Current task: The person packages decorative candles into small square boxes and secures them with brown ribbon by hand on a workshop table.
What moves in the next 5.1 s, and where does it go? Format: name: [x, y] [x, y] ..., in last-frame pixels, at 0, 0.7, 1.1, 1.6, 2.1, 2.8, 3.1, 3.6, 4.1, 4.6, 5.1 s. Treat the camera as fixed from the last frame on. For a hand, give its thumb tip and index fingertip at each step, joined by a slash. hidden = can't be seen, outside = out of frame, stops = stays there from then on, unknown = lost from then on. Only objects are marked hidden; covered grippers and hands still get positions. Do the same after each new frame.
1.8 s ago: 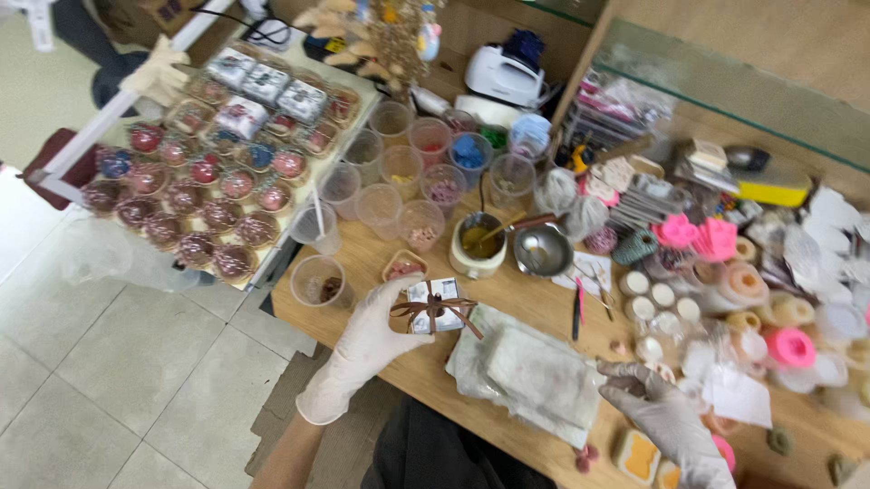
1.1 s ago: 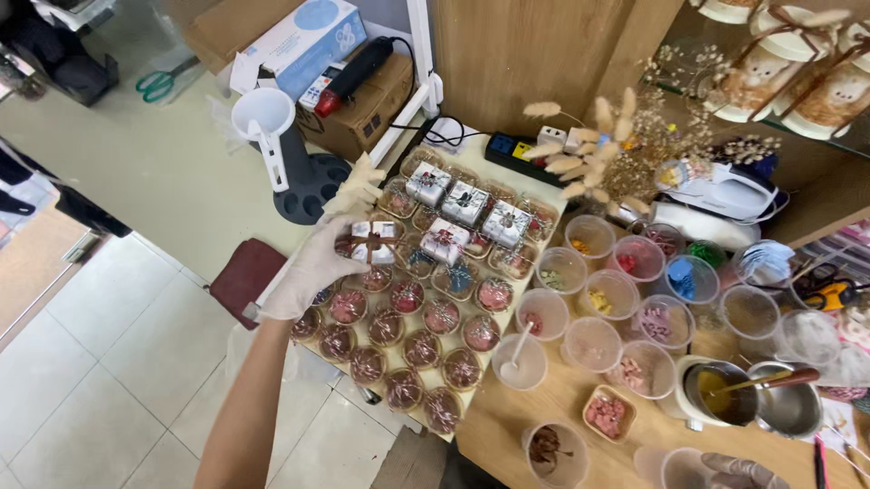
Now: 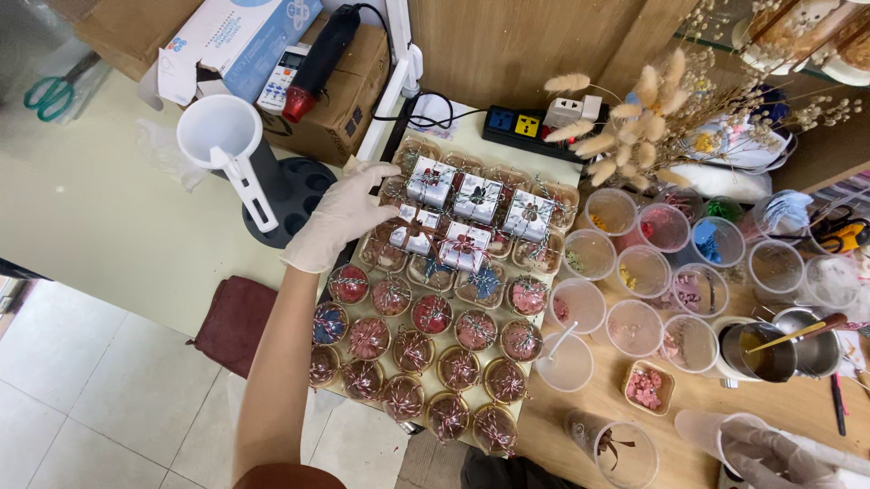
white box with reddish-brown window: [465, 247] [457, 242] [542, 269] outside outside outside hidden hidden hidden hidden hidden
white box with brown bunny window: [527, 215] [527, 215] [527, 215] [527, 215] [527, 215] [605, 247] outside hidden hidden hidden hidden
white box with black bunny window: [477, 197] [477, 197] [477, 197] [477, 197] [477, 197] [509, 198] [640, 281] outside outside hidden hidden
white box with red gift-shaped window: [431, 181] [431, 181] [431, 181] [431, 181] [431, 181] [431, 181] [431, 181] [431, 181] [431, 181] [461, 182] [498, 173]
green and white twine: [477, 196] [477, 196] [477, 196] [477, 196] [477, 196] [504, 196] [629, 279] outside hidden hidden hidden
green and white twine: [527, 213] [527, 213] [527, 213] [527, 213] [527, 213] [608, 248] outside hidden hidden hidden hidden
red and white twine: [465, 246] [458, 241] [544, 269] outside outside outside hidden hidden hidden hidden hidden
green and white twine: [431, 179] [431, 179] [431, 179] [431, 179] [431, 179] [431, 179] [431, 179] [431, 179] [431, 179] [462, 179] [499, 171]
left hand: [393, 218]/[392, 175] [325, 242]/[324, 217] [405, 269]/[410, 241] [556, 310]/[574, 286] [478, 228]/[491, 169] [491, 224]/[510, 174] [621, 311]/[649, 242] outside outside [475, 204]/[426, 159] [501, 196]/[472, 149]
right hand: [703, 458]/[723, 434] [460, 275]/[465, 212] [541, 301]/[564, 245] outside [643, 339]/[662, 297] [599, 280]/[639, 222] outside outside outside [785, 480]/outside [770, 485]/[854, 430]

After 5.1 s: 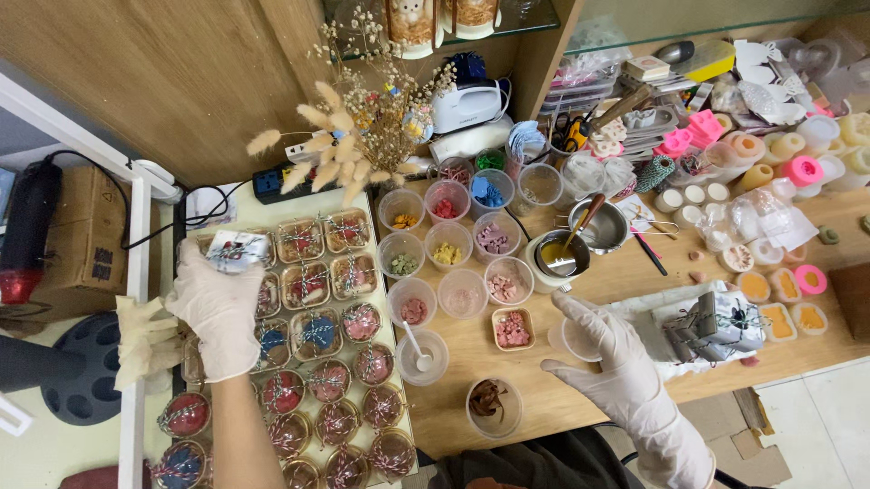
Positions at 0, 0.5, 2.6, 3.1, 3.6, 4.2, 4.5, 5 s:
white box with brown ribbon: [220, 325] [220, 325] [207, 329] [184, 263] [190, 256] [199, 263] stops
white box with red gift-shaped window: [238, 250] [705, 338] hidden hidden hidden hidden hidden hidden
green and white twine: [238, 249] [706, 338] hidden hidden hidden hidden hidden hidden
left hand: [260, 265]/[201, 244] [713, 400]/[687, 291] [228, 337]/[151, 340] [203, 274]/[129, 269] [211, 270]/[125, 267] [360, 348]/[297, 323] [596, 422]/[575, 377] [705, 365]/[676, 333]
right hand: [549, 372]/[561, 299] [722, 342]/[711, 314] unknown

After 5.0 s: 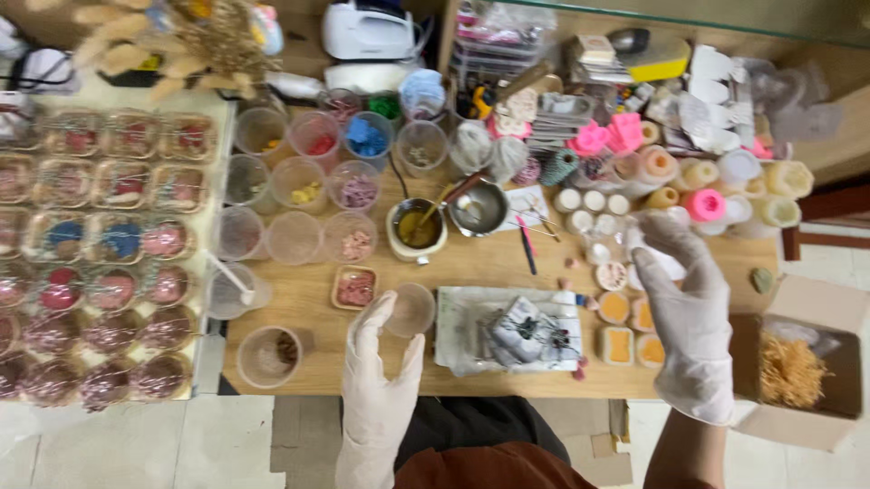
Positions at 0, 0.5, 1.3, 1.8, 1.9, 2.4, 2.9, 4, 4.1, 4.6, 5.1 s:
white box with black bunny window: [518, 330] [550, 331] [503, 404] outside outside outside outside outside outside [363, 469] [458, 401]
green and white twine: hidden [511, 331] [485, 357] [472, 417] [444, 400] [369, 371] [354, 387] [301, 307] [363, 357] [360, 345] [360, 345]
left hand: [419, 339]/[390, 300] [564, 368]/[505, 313] [520, 424]/[460, 380] outside/[440, 481] outside/[427, 477] outside/[370, 465] outside/[328, 471] outside outside [393, 483]/[335, 451] [472, 424]/[423, 385]
right hand: [634, 262]/[652, 225] [577, 331]/[572, 316] [678, 308]/[704, 285] outside [448, 471]/[447, 462] [353, 407]/[352, 410] [293, 410]/[293, 411] [268, 422]/[267, 420] [283, 381]/[281, 383] [445, 405]/[417, 365] [526, 371]/[504, 315]

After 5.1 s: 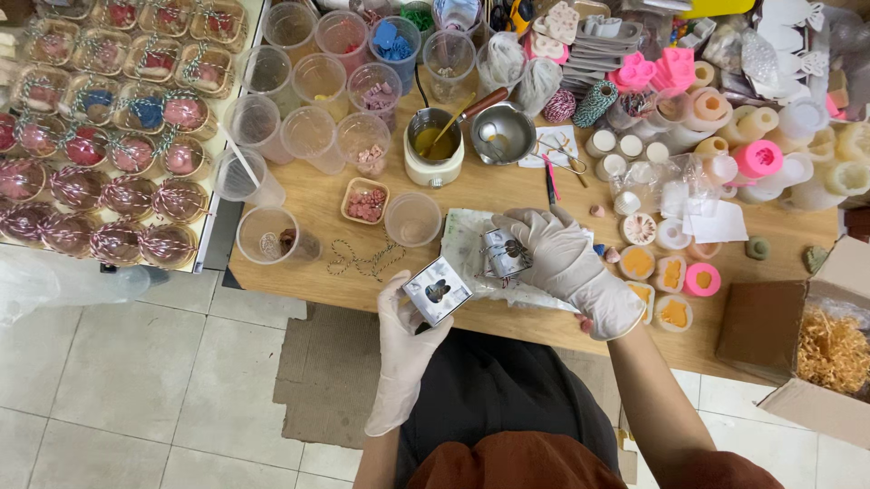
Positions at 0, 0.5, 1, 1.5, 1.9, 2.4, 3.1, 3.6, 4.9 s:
white box with brown bunny window: [507, 253] [527, 254] [550, 266] [547, 264] [545, 263] [494, 263] [443, 282] [395, 307] [295, 363]
white box with black bunny window: [436, 291] [428, 290] [502, 257] [579, 260] [593, 262] [570, 265] [576, 259] stops
green and white twine: [508, 250] [529, 254] [550, 266] [545, 264] [541, 263] [490, 263] [446, 272] [365, 249] [361, 263]
left hand: [449, 322]/[406, 276] [454, 315]/[402, 286] [539, 282]/[481, 253] [613, 292]/[565, 250] [544, 300]/[539, 235] [520, 298]/[480, 236] [468, 305]/[419, 261] [411, 330]/[373, 293] [292, 375]/[268, 351]
right hand: [512, 281]/[498, 219] [528, 282]/[529, 222] [550, 306]/[574, 213] [574, 309]/[613, 218] [597, 289]/[624, 237] [572, 290]/[591, 231] [452, 277]/[448, 267] [371, 179]/[374, 169] [342, 246]/[346, 250]

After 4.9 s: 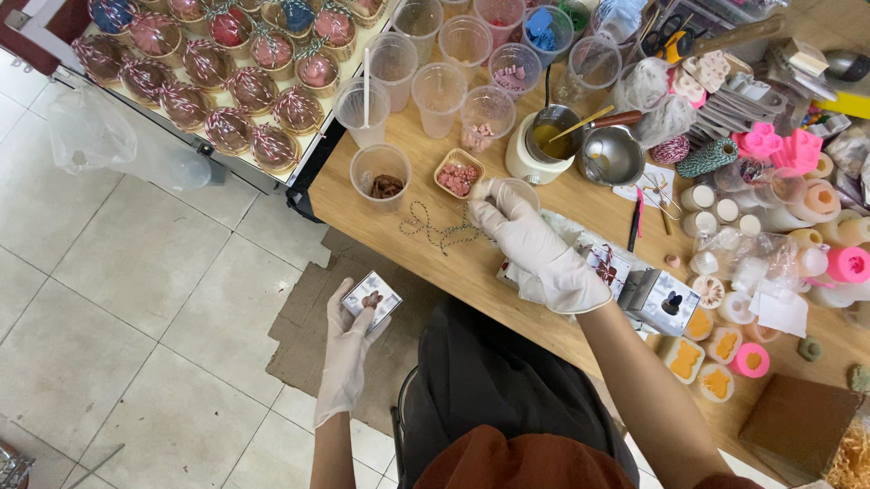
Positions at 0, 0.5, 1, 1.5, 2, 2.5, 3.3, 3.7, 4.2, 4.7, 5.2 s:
white box with reddish-brown window: [602, 269] [602, 269] [602, 269] [611, 278] [620, 288] [586, 270] [557, 277] [531, 296] [504, 307] [465, 312] [421, 262]
white box with brown bunny window: [371, 300] [376, 301] [440, 292] [646, 302] [677, 316] [691, 297] [623, 265] stops
green and white twine: [459, 231] [442, 239] [450, 244] [450, 244] [450, 244] [450, 244] [450, 244] [450, 244] [450, 244] [450, 244] hidden
red and white twine: [605, 269] [605, 269] [605, 269] [615, 277] [625, 286] [590, 270] [560, 275] [544, 297] [506, 264] [466, 279] [424, 262]
left hand: [367, 310]/[349, 279] [372, 309]/[357, 284] [459, 326]/[436, 269] [644, 340]/[649, 264] [637, 335]/[665, 239] [585, 303]/[600, 243] [569, 332]/[556, 249] [539, 313]/[532, 268] [500, 319]/[491, 280] [458, 327]/[447, 278] [424, 277]/[404, 244]
right hand: [475, 206]/[476, 211] [455, 215]/[456, 207] [592, 292]/[600, 238] [682, 361]/[736, 269] [682, 346]/[721, 288] [703, 327]/[725, 276] [591, 306]/[599, 280] [560, 287]/[565, 275] [549, 242]/[563, 213] [494, 239]/[496, 235] [442, 249]/[453, 235]

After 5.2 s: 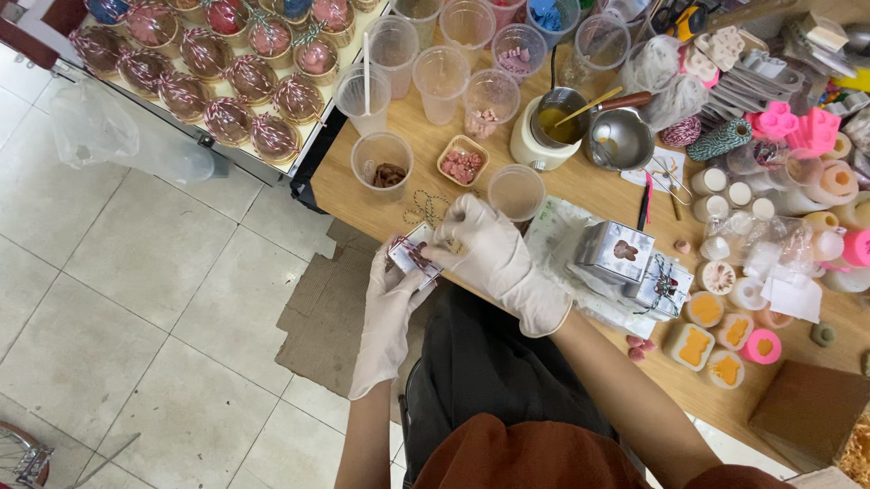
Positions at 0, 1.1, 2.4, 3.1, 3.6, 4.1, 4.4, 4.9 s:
white box with reddish-brown window: [416, 255] [405, 279] [620, 257] [647, 258] stops
white box with red gift-shaped window: [663, 285] [663, 285] [663, 285] [711, 323] [551, 278] [446, 281] [419, 280] [436, 281]
red and white twine: [419, 255] [472, 199] [440, 230] stops
green and white twine: [665, 285] [665, 285] [665, 285] [720, 325] [563, 280] [523, 257] [436, 264] [429, 278]
left hand: [418, 271]/[398, 238] [401, 291]/[373, 259] [596, 293]/[596, 220] [657, 354]/[648, 247] [510, 261]/[570, 249] [411, 266]/[466, 258] [369, 273]/[420, 248] [407, 291]/[428, 241]
right hand: [436, 243]/[448, 228] [489, 150]/[490, 154] [674, 326]/[714, 261] [716, 366]/[752, 304] [603, 336]/[591, 317] [589, 215]/[598, 204] [450, 260]/[453, 223] [444, 280]/[453, 270]

